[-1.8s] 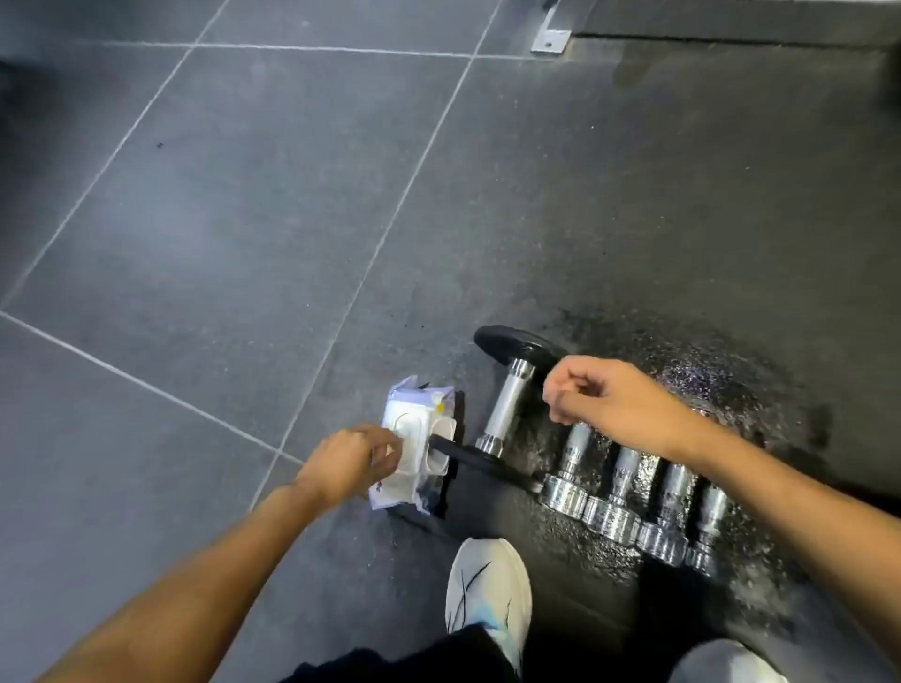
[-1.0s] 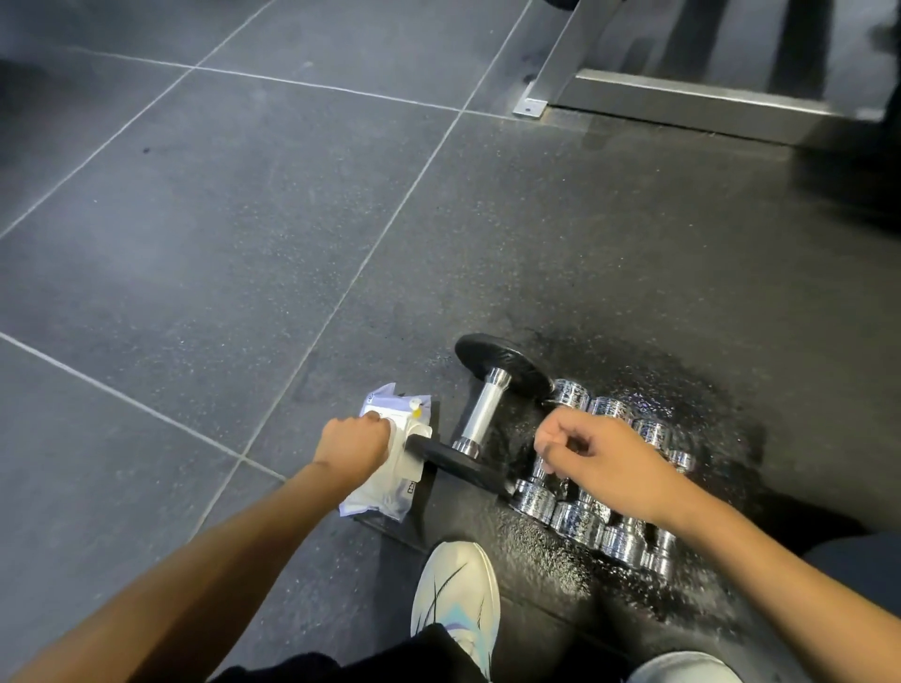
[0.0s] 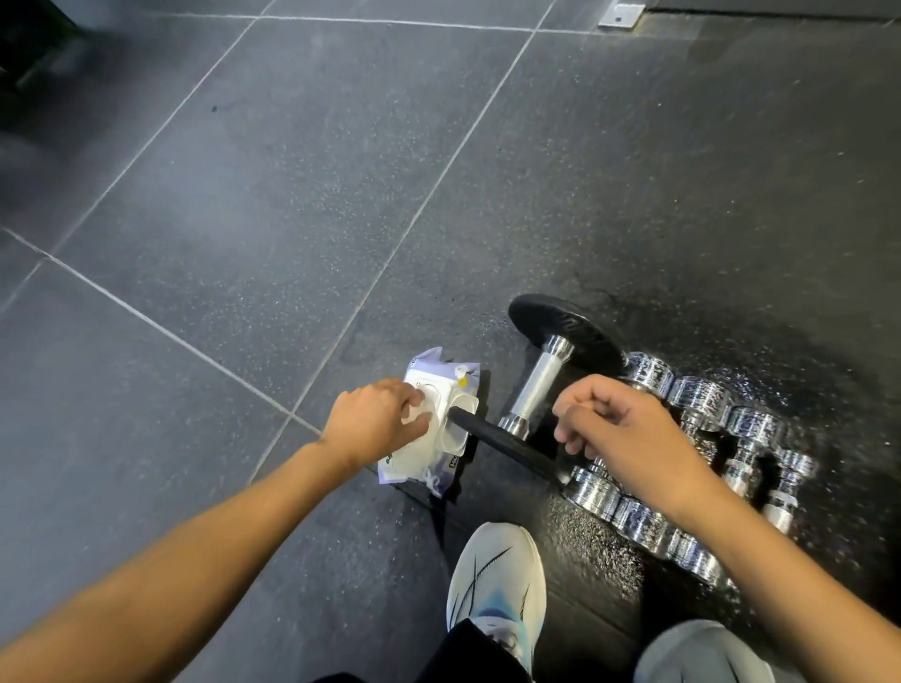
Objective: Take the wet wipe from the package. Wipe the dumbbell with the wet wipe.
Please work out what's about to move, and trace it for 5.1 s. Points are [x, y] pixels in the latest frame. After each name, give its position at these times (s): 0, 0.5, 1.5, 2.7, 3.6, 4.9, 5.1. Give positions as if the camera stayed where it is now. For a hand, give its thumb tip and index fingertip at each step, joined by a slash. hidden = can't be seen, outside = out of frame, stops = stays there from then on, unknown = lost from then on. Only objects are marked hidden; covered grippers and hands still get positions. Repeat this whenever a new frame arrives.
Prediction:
white wet wipe: [420, 408] [415, 403] [546, 369] [536, 356] [532, 370] [530, 382] [532, 372]
left hand: [425, 406]/[412, 407] [395, 376]/[399, 385] [518, 318]/[514, 333] [521, 361]/[517, 380] [496, 357]/[499, 374] [489, 357]/[494, 373] [490, 355]/[493, 370]
right hand: [567, 415]/[556, 421] [559, 419]/[548, 422] [589, 337]/[569, 348] [538, 337]/[523, 350] [502, 374]/[504, 376] [501, 415]/[505, 412] [519, 364]/[502, 365]

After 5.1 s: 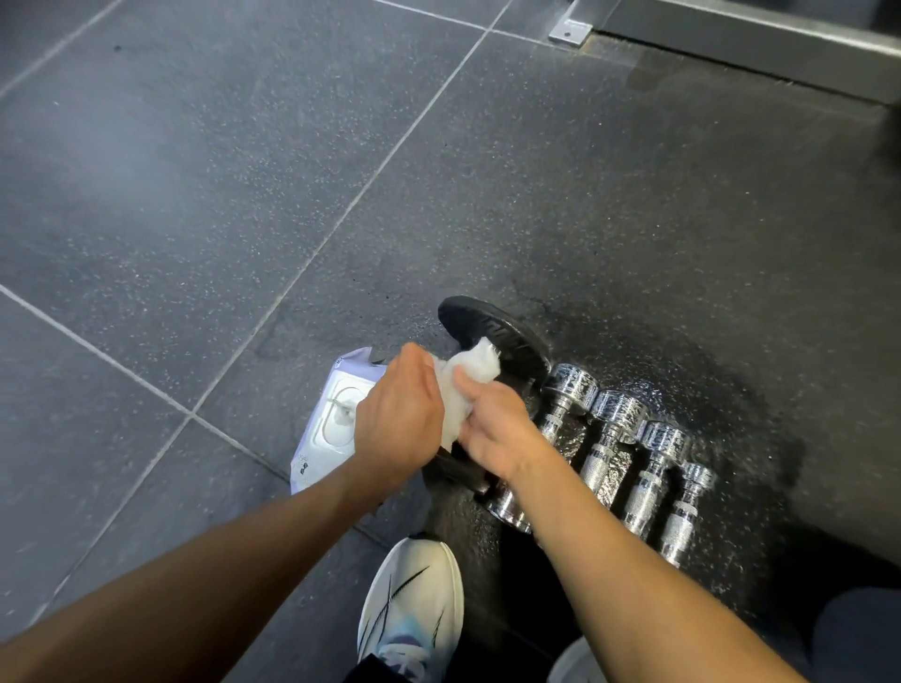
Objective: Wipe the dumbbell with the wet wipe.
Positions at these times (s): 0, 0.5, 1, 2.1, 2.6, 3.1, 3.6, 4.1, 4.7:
white wet wipe: [465, 380] [463, 383] [463, 391] [464, 388] [458, 394] [457, 398] [464, 359] [465, 377] [465, 375]
right hand: [452, 371]/[434, 371] [428, 412]/[442, 405] [429, 427]/[435, 418] [427, 419]/[435, 407] [425, 409]/[418, 393] [427, 413]/[421, 401] [452, 345]/[461, 357] [460, 350]/[446, 359] [478, 347]/[455, 358]

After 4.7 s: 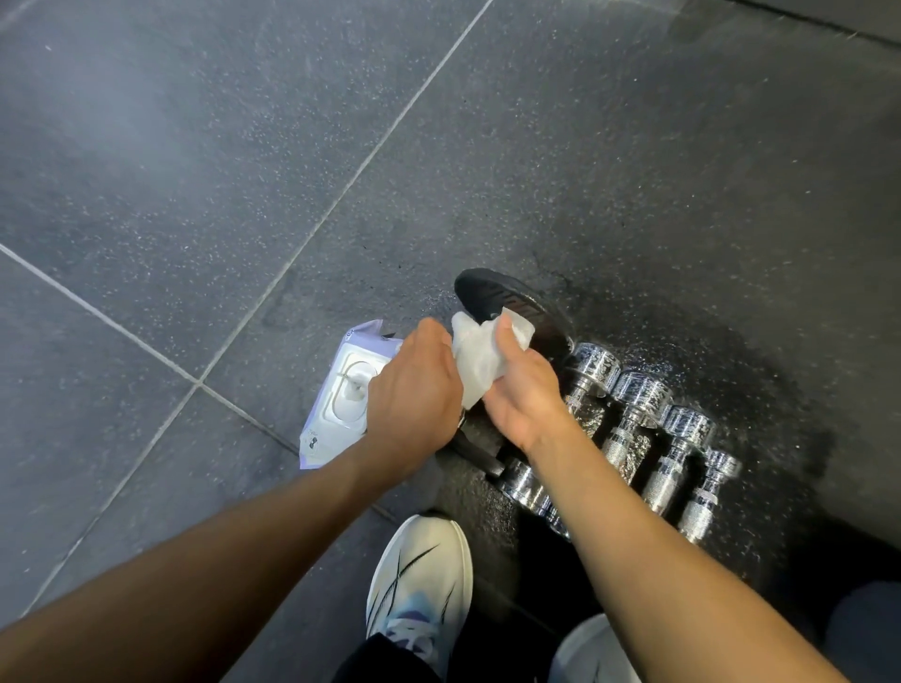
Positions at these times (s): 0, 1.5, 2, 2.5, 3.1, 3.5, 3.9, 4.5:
white wet wipe: [481, 352] [489, 364] [499, 341] [477, 367] [484, 376] [480, 392] [476, 392] [479, 357]
right hand: [496, 323]/[471, 334] [511, 338]/[498, 336] [464, 375]/[455, 341] [460, 404]/[447, 418] [501, 370]/[470, 376] [478, 411]/[450, 389] [453, 415]/[470, 414] [488, 322]/[464, 335]

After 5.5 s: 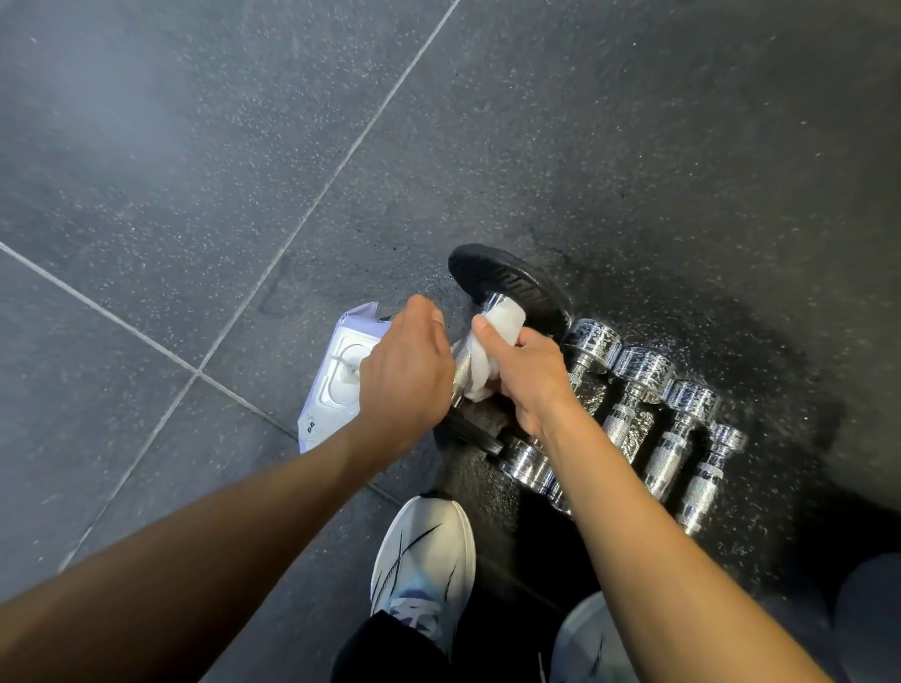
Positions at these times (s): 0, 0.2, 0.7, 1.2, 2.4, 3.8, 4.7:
white wet wipe: [487, 348] [478, 354] [473, 367] [476, 371] [486, 344] [475, 329] [481, 341]
right hand: [468, 313]/[472, 337] [452, 341]/[462, 365] [440, 377]/[458, 396] [452, 380]/[467, 396] [499, 310]/[484, 336] [479, 312]/[458, 318] [442, 367]/[442, 372]

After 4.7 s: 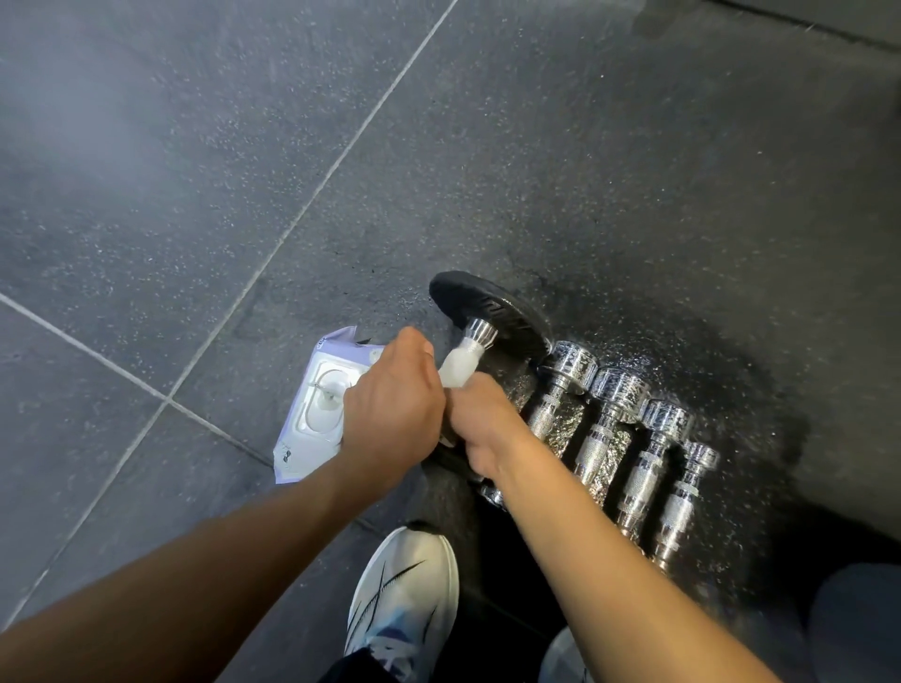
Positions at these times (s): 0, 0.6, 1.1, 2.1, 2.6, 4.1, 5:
white wet wipe: [460, 365] [484, 375] [479, 350] [461, 370] [457, 386] [456, 392] [459, 353]
right hand: [422, 392]/[421, 397] [490, 379]/[480, 359] [456, 383]/[452, 351] [465, 414]/[435, 408] [478, 407]/[445, 399] [449, 367]/[422, 383] [443, 350]/[434, 351]

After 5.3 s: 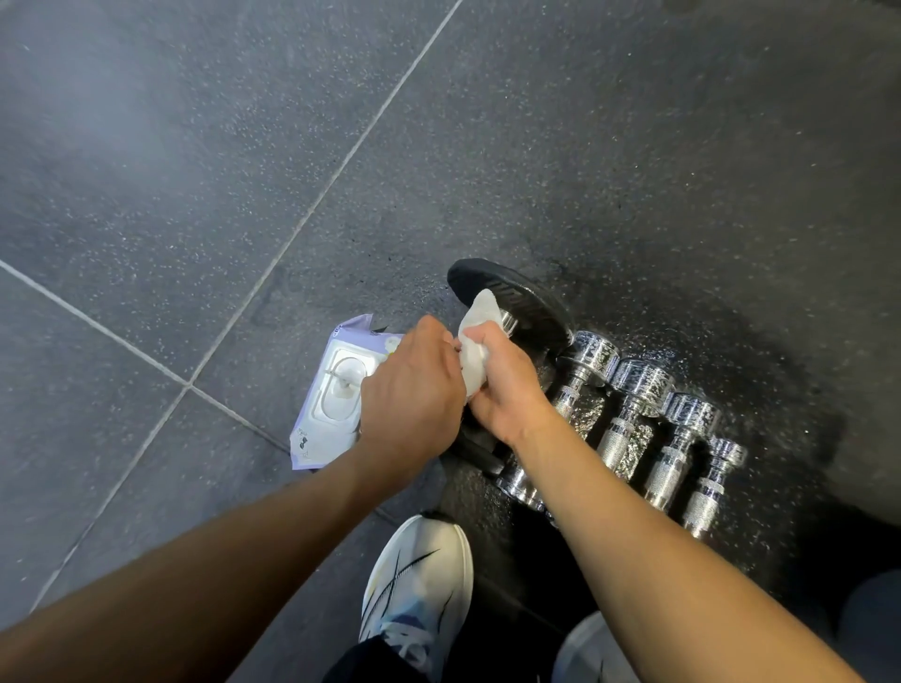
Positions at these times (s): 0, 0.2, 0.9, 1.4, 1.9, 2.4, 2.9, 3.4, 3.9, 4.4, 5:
white wet wipe: [476, 339] [475, 342] [492, 369] [473, 378] [487, 411] [463, 421] [464, 423] [466, 426] [476, 405] [486, 339] [502, 348]
right hand: [463, 339]/[458, 343] [435, 364]/[437, 369] [490, 391]/[473, 364] [460, 411]/[461, 412] [486, 423]/[470, 418] [474, 412]/[446, 410] [460, 402]/[468, 414] [479, 415]/[444, 409] [464, 418]/[465, 419] [468, 355]/[473, 357] [499, 361]/[480, 347]

